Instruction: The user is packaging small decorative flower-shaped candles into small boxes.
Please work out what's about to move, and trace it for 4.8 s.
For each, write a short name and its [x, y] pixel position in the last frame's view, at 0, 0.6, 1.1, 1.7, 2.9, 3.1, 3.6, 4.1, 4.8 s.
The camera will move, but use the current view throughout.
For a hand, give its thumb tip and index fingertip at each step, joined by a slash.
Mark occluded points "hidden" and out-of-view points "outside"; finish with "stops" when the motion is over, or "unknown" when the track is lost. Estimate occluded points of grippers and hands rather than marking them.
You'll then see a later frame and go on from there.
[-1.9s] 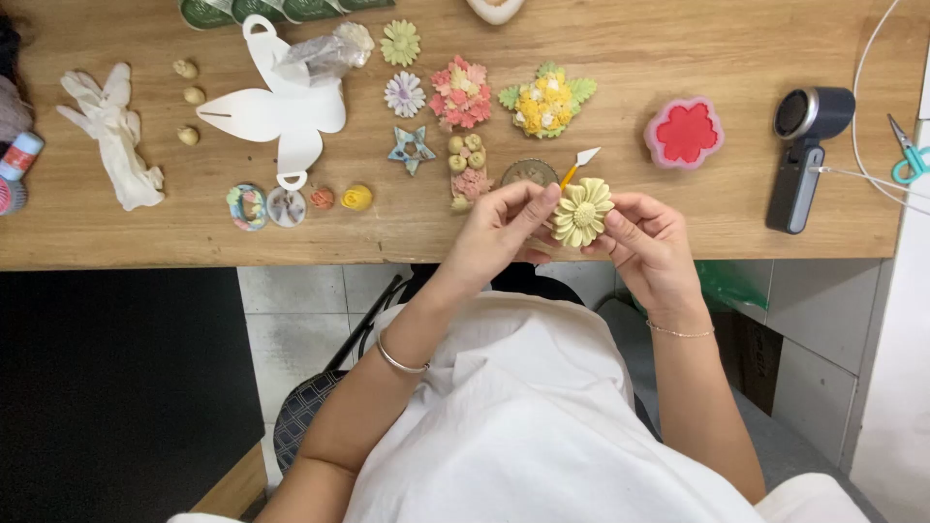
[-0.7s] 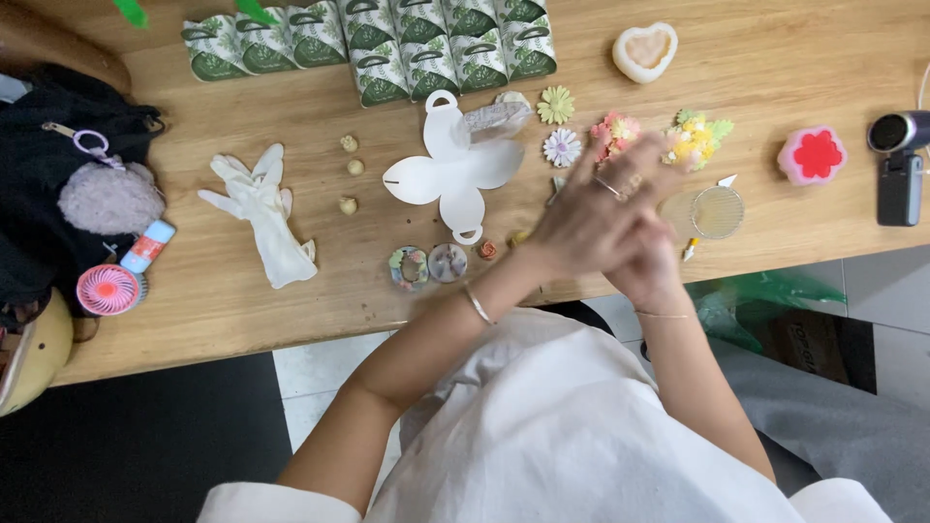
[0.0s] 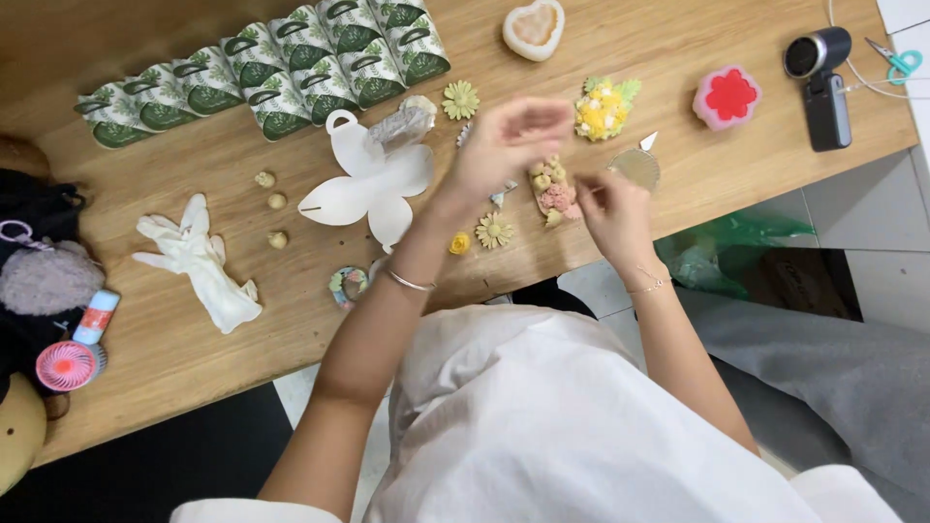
pale yellow daisy candle: [494, 230] [494, 230] hidden hidden [493, 211] [483, 202] [464, 219] [449, 235] [443, 223]
clear plastic bag with printed card: [400, 125] [395, 106] [467, 200] [461, 243] [414, 247] [418, 250] [416, 239] [424, 248] [448, 230]
left hand: [558, 142]/[568, 107] [395, 117]/[381, 109] [448, 219]/[406, 178] [442, 245]/[430, 215] [387, 237]/[383, 225] [392, 238]/[390, 228] [387, 232]/[381, 221] [408, 252]/[397, 221] [423, 247]/[426, 216]
right hand: [579, 186]/[579, 174] [486, 177]/[497, 122] [478, 196]/[471, 174] [491, 226]/[473, 199] [493, 238]/[512, 196] [482, 232]/[498, 190] [481, 236]/[475, 197] [477, 234]/[468, 220] [489, 212]/[471, 204]

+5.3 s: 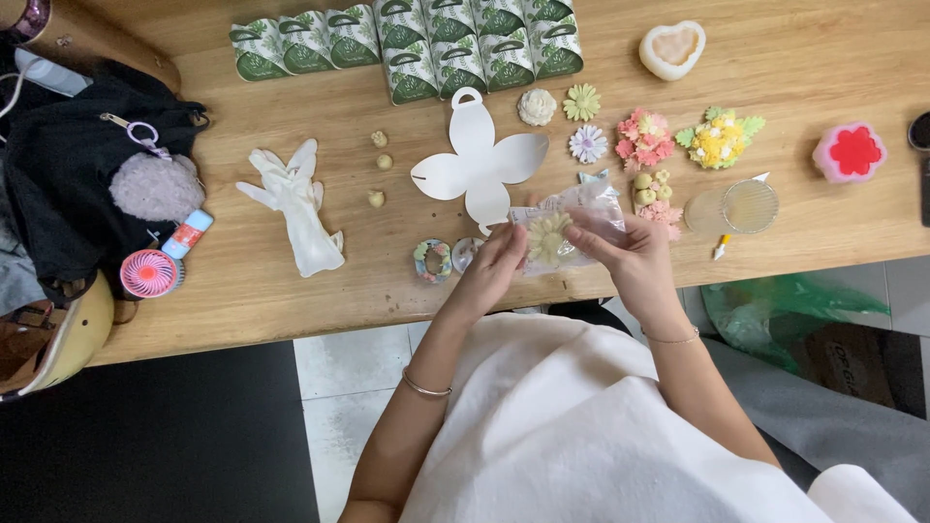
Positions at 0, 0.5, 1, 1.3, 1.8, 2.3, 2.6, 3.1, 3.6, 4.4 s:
pale yellow daisy candle: [549, 238] [548, 252] [540, 266] [547, 253] [541, 252] [535, 250] [545, 254] [564, 260] [584, 268] [620, 311]
clear plastic bag with printed card: [564, 230] [556, 242] [545, 265] [544, 235] [546, 260] [535, 243] [522, 229] [548, 230] [591, 247] [613, 293]
left hand: [524, 232]/[542, 228] [503, 218]/[517, 219] [550, 285]/[551, 263] [531, 243]/[540, 233] [544, 258]/[540, 246] [544, 268]/[529, 229] [528, 253]/[516, 229] [538, 251]/[533, 231] [581, 255]/[575, 245] [605, 308]/[578, 239]
right hand: [576, 234]/[572, 213] [570, 244]/[568, 229] [556, 254]/[550, 235] [580, 236]/[583, 205] [562, 267]/[580, 264] [557, 242]/[564, 227] [542, 245]/[550, 232] [572, 256]/[577, 242] [612, 218]/[624, 187] [644, 269]/[639, 269]

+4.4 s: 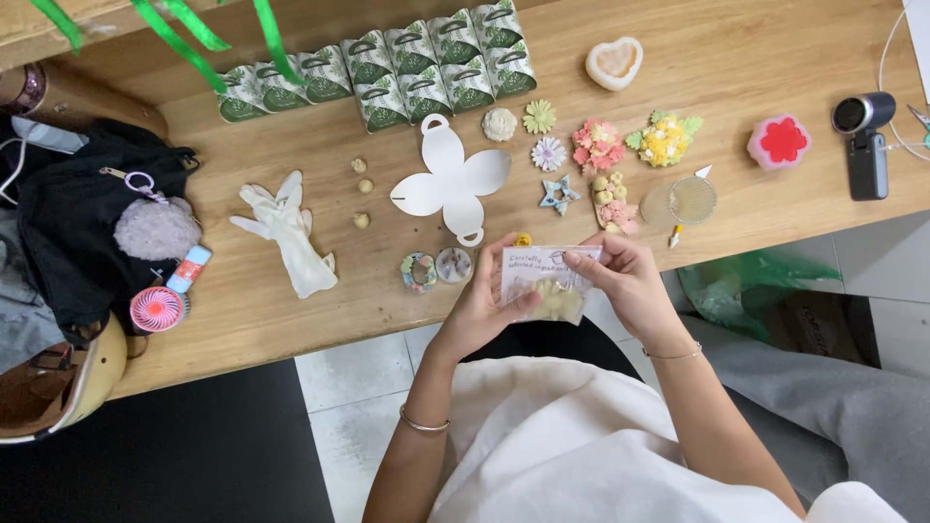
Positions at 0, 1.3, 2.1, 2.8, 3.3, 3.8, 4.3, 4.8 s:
pale yellow daisy candle: [555, 298] [463, 224] [483, 241] [537, 276] [565, 309] [557, 314] [550, 300] [544, 309]
clear plastic bag with printed card: [548, 282] [454, 210] [476, 227] [529, 262] [550, 298] [542, 310] [545, 292] [539, 306]
left hand: [538, 294]/[515, 236] [454, 238]/[449, 179] [479, 257]/[465, 192] [536, 295]/[512, 234] [556, 325]/[551, 279] [549, 338]/[538, 294] [546, 339]/[517, 265] [550, 330]/[539, 290]
right hand: [573, 258]/[571, 259] [493, 203]/[484, 201] [520, 224]/[512, 216] [564, 271]/[548, 262] [585, 296]/[571, 288] [582, 296]/[565, 284] [585, 286]/[570, 280] [571, 295]/[560, 291]

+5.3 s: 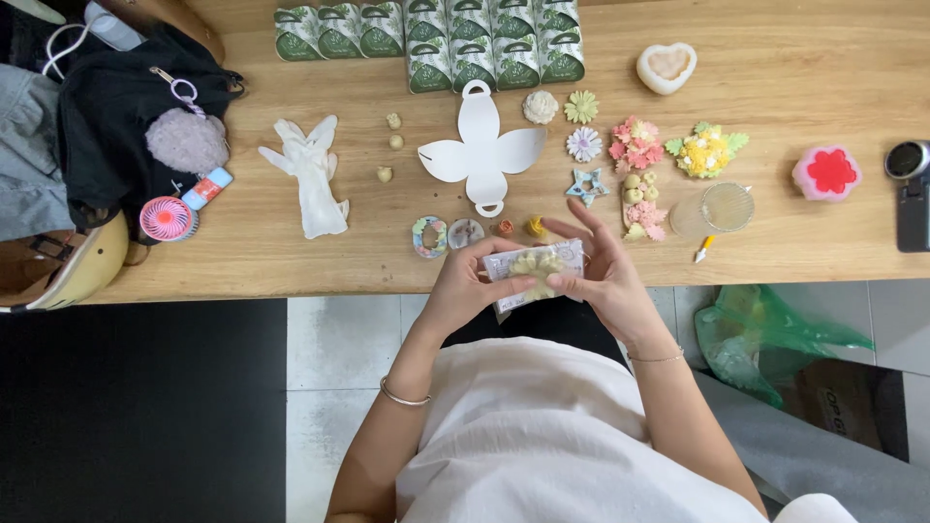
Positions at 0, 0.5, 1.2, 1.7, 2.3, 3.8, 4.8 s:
pale yellow daisy candle: [538, 272] [545, 237] [617, 240] [534, 202] [469, 147] [527, 197] [549, 263]
clear plastic bag with printed card: [533, 273] [548, 238] [620, 239] [534, 202] [472, 144] [525, 199] [553, 255]
green and white folding gift box: [481, 154] [481, 154] [502, 156] [508, 209] [460, 166] [527, 213] [556, 262]
left hand: [530, 285]/[529, 255] [495, 225]/[462, 193] [473, 155]/[466, 156] [460, 195]/[477, 183] [447, 163]/[461, 156] [511, 219]/[519, 200] [524, 273]/[540, 248]
right hand: [555, 273]/[570, 206] [563, 241]/[567, 223] [634, 232]/[642, 207] [535, 197]/[543, 179] [461, 143]/[479, 117] [560, 273]/[554, 248] [571, 302]/[577, 277]

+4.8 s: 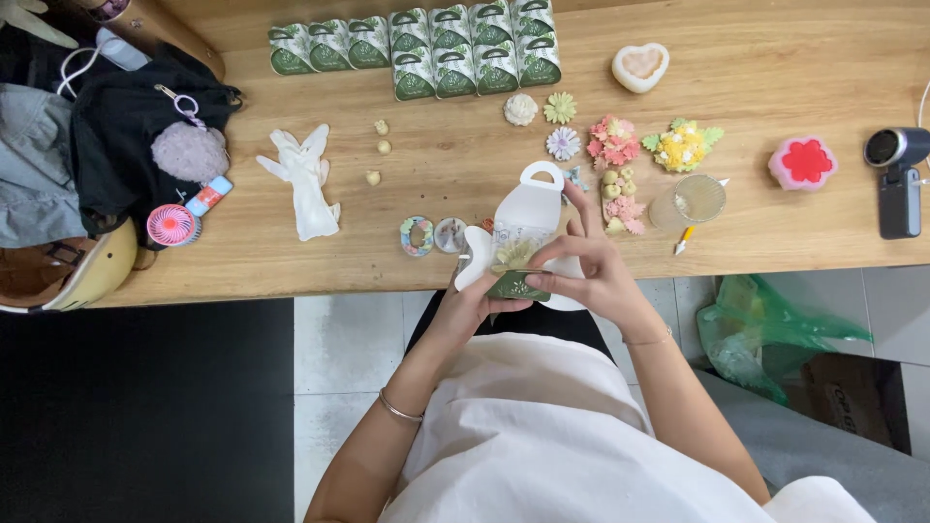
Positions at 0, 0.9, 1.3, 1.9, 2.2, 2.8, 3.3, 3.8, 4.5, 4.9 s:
green and white folding gift box: [523, 254] [555, 212] [548, 217] [524, 199] [526, 197] [524, 190] [519, 195] [512, 189] [522, 186] [512, 185]
left hand: [497, 266]/[513, 245] [497, 182]/[517, 141] [529, 193]/[521, 153] [517, 195]/[519, 179] [520, 182]/[525, 158] [514, 173]/[508, 169] [506, 173]/[498, 171] [515, 191]/[497, 130] [496, 175]/[502, 141] [513, 190]/[507, 150]
right hand: [532, 285]/[535, 263] [566, 186]/[589, 159] [558, 194]/[563, 179] [531, 193]/[535, 186] [542, 179]/[546, 165] [518, 195]/[532, 153] [515, 192]/[520, 164] [518, 193]/[519, 159] [581, 192]/[612, 145] [546, 212]/[549, 176]

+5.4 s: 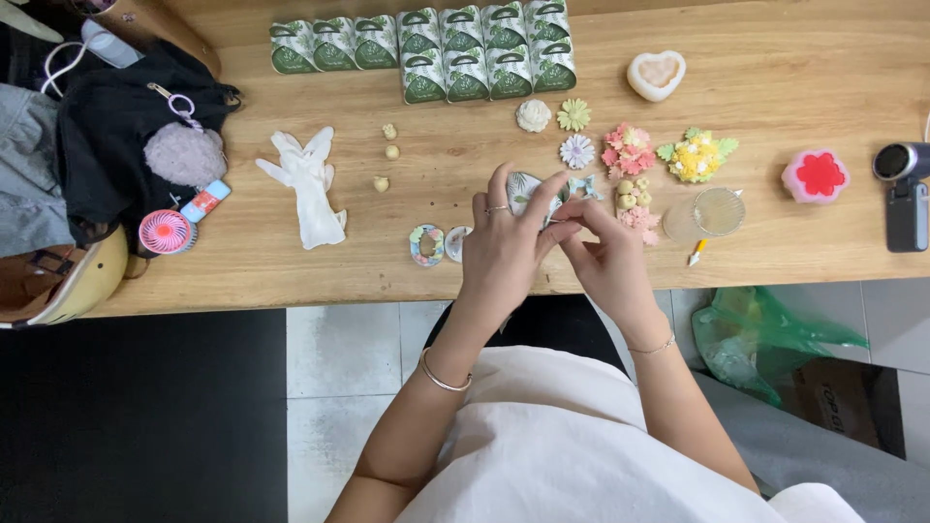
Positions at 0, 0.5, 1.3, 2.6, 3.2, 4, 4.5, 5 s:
green and white folding gift box: [535, 199] [478, 218] [394, 65] hidden hidden hidden hidden hidden
left hand: [571, 228]/[565, 175] [505, 249]/[466, 192] [409, 96]/[363, 45] outside outside outside outside unknown
right hand: [561, 231]/[559, 215] [548, 238]/[546, 207] [600, 274]/[597, 240] [536, 85]/outside unknown

